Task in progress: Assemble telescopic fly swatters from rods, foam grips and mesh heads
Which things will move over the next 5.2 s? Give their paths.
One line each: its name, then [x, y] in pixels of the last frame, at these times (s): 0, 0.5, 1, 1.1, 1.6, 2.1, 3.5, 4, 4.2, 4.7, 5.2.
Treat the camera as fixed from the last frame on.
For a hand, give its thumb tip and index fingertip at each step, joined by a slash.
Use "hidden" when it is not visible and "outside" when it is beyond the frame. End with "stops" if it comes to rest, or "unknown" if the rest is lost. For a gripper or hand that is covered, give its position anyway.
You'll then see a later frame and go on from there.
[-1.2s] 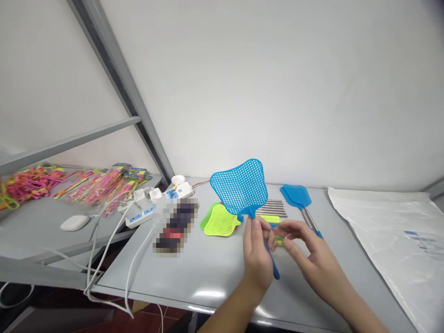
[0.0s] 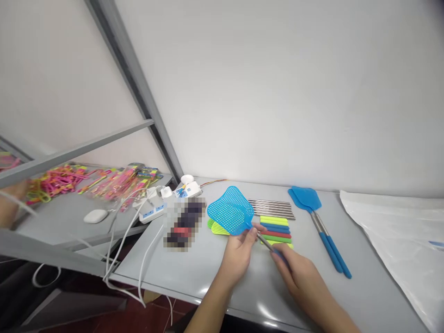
blue telescopic fly swatter: [253, 230] [264, 221] [261, 218] [257, 217] [247, 219] [242, 217] [238, 212] [228, 207] [226, 207] [227, 202] [267, 200]
neon yellow mesh swatter head: [221, 228] [228, 223] [232, 217] stops
left hand: [256, 230]/[262, 227] [228, 204]/[223, 201] [240, 213]/[245, 209] [239, 211]/[247, 207] [246, 208]/[255, 217] [234, 202]/[241, 210] [223, 200]/[236, 204] [219, 195]/[230, 203] [227, 202]/[241, 207] [248, 207]/[261, 216] [273, 195]/[285, 201]
right hand: [277, 256]/[271, 253] [277, 246]/[274, 243] [276, 243]/[271, 240] [273, 242]/[268, 239] [256, 234]/[252, 232] [267, 241]/[270, 255] [296, 247]/[305, 260] [305, 252]/[312, 264] [309, 249]/[312, 255] [311, 247]/[315, 254] [342, 249]/[342, 255]

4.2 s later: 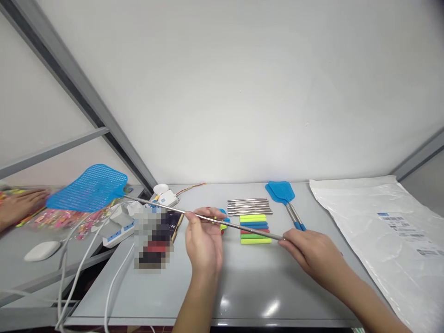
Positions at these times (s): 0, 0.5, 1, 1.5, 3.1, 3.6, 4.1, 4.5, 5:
blue telescopic fly swatter: [198, 216] [198, 212] [242, 201] [220, 197] [272, 225] [252, 230] [252, 234] [246, 223] [250, 222]
left hand: [196, 213]/[212, 215] [219, 214]/[233, 220] [244, 198]/[256, 201] [230, 195]/[240, 206] [192, 184]/[203, 187] [182, 188]/[194, 190] [163, 194]/[182, 189] [199, 194]/[214, 189] [233, 204]/[252, 203]
right hand: [282, 244]/[286, 248] [284, 242]/[289, 247] [311, 237]/[312, 243] [308, 242]/[318, 253] unknown

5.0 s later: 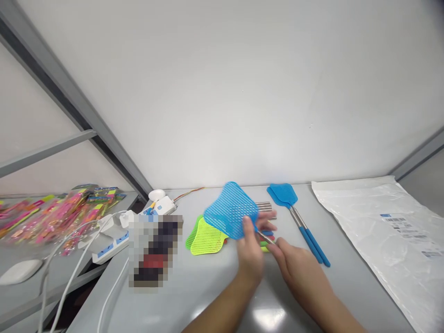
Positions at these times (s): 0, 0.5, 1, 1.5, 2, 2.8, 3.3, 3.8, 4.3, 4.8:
blue telescopic fly swatter: [258, 232] [269, 210] [311, 214] [302, 213] [305, 214] stops
left hand: [238, 213]/[259, 212] [255, 214]/[263, 207] [282, 243]/[288, 239] [277, 238]/[284, 236] [271, 230]/[276, 230] [311, 260]/[314, 249] [313, 257]/[311, 255] [310, 249]/[309, 247] [308, 240]/[307, 234] [272, 252]/[276, 240]
right hand: [271, 247]/[278, 259] [294, 236]/[290, 235] [320, 227]/[319, 233] [311, 223]/[311, 225] [317, 225]/[314, 230] [322, 261]/[316, 237] [320, 259]/[314, 243] [320, 250]/[315, 238] [315, 236]/[310, 230] [313, 238]/[314, 232]

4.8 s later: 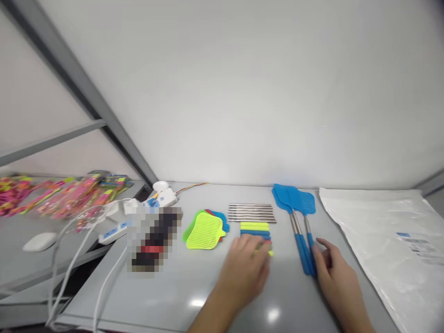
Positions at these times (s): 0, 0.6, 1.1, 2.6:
neon yellow mesh swatter head: [205, 231] [204, 232] [219, 257] [218, 247]
telescopic metal rod: [250, 205] [245, 206] [246, 202] [263, 250]
left hand: [265, 258]/[271, 246] [204, 252]/[215, 236] [211, 286]/[226, 269] [227, 253]/[227, 231]
right hand: [313, 249]/[315, 242] [251, 209]/[251, 211] [242, 200]/[244, 202] [261, 258]/[259, 251]

